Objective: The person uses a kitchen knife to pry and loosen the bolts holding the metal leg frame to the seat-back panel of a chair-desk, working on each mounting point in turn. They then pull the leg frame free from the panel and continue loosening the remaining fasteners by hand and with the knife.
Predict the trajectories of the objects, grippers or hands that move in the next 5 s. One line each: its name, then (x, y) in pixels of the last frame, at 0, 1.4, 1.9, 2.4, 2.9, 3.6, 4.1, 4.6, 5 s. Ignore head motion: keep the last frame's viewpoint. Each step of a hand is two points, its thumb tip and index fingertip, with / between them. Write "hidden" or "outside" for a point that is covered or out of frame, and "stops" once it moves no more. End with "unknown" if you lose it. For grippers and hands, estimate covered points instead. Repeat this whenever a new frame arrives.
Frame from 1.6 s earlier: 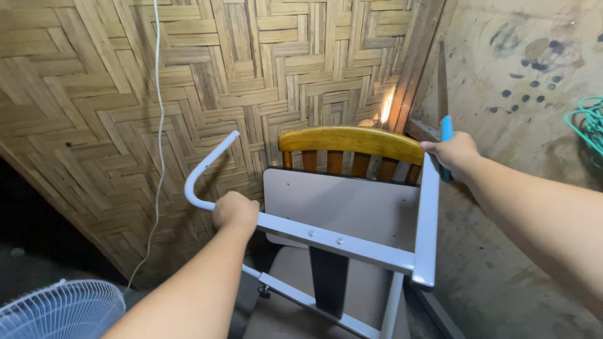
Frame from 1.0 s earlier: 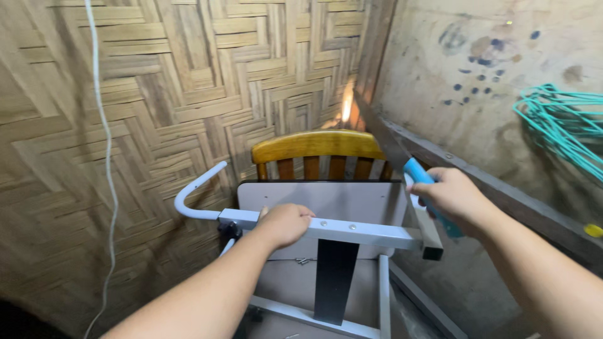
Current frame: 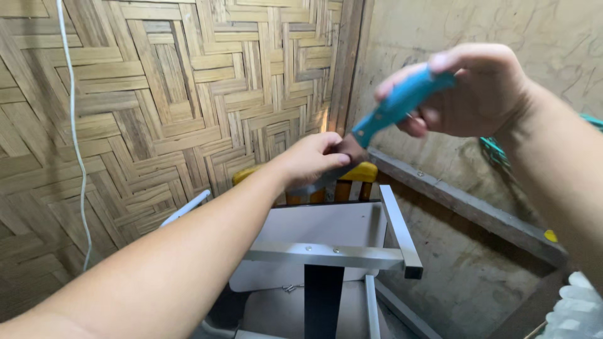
kitchen knife with blue handle: (366, 134) (332, 140) (332, 141) (329, 142) (334, 140) (327, 143) (322, 139) (327, 143) (334, 143)
left hand: (349, 160)/(349, 156) (332, 152)/(337, 155) (328, 146)/(336, 150) (327, 169)/(321, 160) (317, 166)/(327, 158) (329, 177)/(315, 176) (323, 171)/(311, 171) (329, 172)/(317, 175) (329, 166)/(323, 158)
right hand: (444, 63)/(385, 98) (325, 196)/(324, 192) (325, 195)/(323, 191) (323, 195)/(322, 189) (325, 193)/(325, 195) (323, 197)/(319, 190) (320, 192)/(321, 181) (308, 200)/(317, 197) (314, 195)/(318, 200)

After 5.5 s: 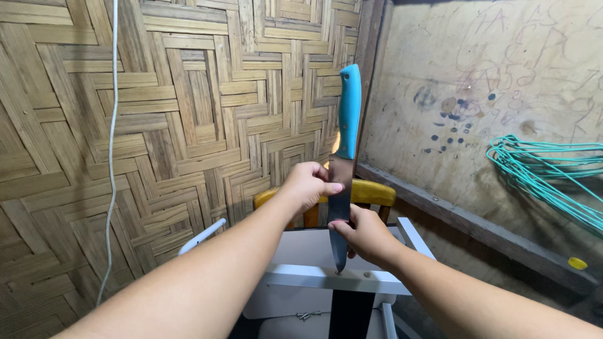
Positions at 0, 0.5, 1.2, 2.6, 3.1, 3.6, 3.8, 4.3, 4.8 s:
kitchen knife with blue handle: (343, 168) (341, 166) (359, 165) (338, 162) (339, 162) (354, 162) (343, 160) (336, 161) (346, 163)
left hand: (339, 189)/(331, 181) (338, 190)/(320, 185) (363, 199)/(347, 203) (344, 193)/(330, 171) (347, 195)/(338, 183) (351, 175)/(347, 181) (347, 194)/(343, 190) (338, 190)/(333, 188) (346, 191)/(325, 163)
right hand: (331, 223)/(335, 226) (326, 223)/(339, 206) (343, 217)/(342, 212) (335, 227)/(336, 224) (322, 228)/(341, 220) (344, 224)/(344, 228) (340, 223)/(339, 225) (324, 227)/(342, 220) (338, 223)/(337, 224)

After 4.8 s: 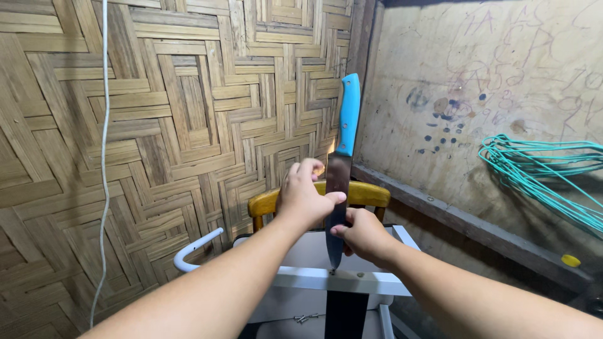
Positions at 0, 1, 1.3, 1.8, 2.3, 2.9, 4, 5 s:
kitchen knife with blue handle: (340, 168) (336, 165) (338, 165) (337, 162) (332, 165) (327, 168) (425, 195) (411, 200)
left hand: (340, 196)/(319, 168) (349, 200)/(331, 195) (332, 192)/(323, 174) (335, 213)/(333, 211) (342, 209)/(325, 216) (333, 224)/(324, 218) (329, 263)/(328, 258) (340, 263)/(315, 262)
right hand: (333, 228)/(332, 229) (330, 225)/(333, 227) (336, 224)/(330, 221) (330, 238)/(346, 228) (332, 233)/(332, 231) (328, 240)/(329, 236) (381, 228)/(378, 228) (375, 247)/(372, 243)

